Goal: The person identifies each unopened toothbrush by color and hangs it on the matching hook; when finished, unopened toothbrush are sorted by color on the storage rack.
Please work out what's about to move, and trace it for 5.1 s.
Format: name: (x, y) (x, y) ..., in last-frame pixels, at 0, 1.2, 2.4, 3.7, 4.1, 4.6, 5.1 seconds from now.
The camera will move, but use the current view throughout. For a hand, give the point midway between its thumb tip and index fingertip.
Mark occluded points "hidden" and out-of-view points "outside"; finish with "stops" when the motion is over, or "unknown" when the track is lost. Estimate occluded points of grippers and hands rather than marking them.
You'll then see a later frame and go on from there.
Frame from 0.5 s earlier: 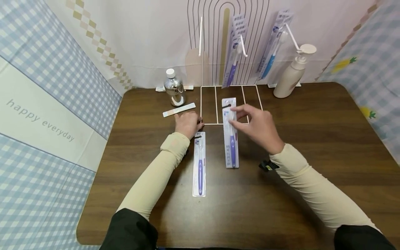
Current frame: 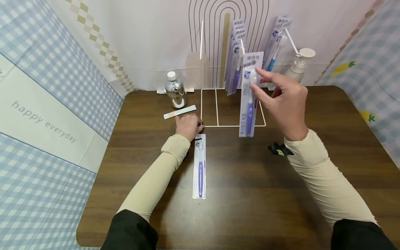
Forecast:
packaged purple toothbrush: (250, 96) (238, 74) (235, 70) (235, 70) (235, 70) (235, 70) hidden
packaged purple toothbrush: (199, 167) (199, 167) (200, 166) (232, 140) (248, 118) (251, 96) (239, 86)
right hand: (255, 78) (242, 57) (205, 141) (236, 122) (253, 103) (257, 77) (246, 67)

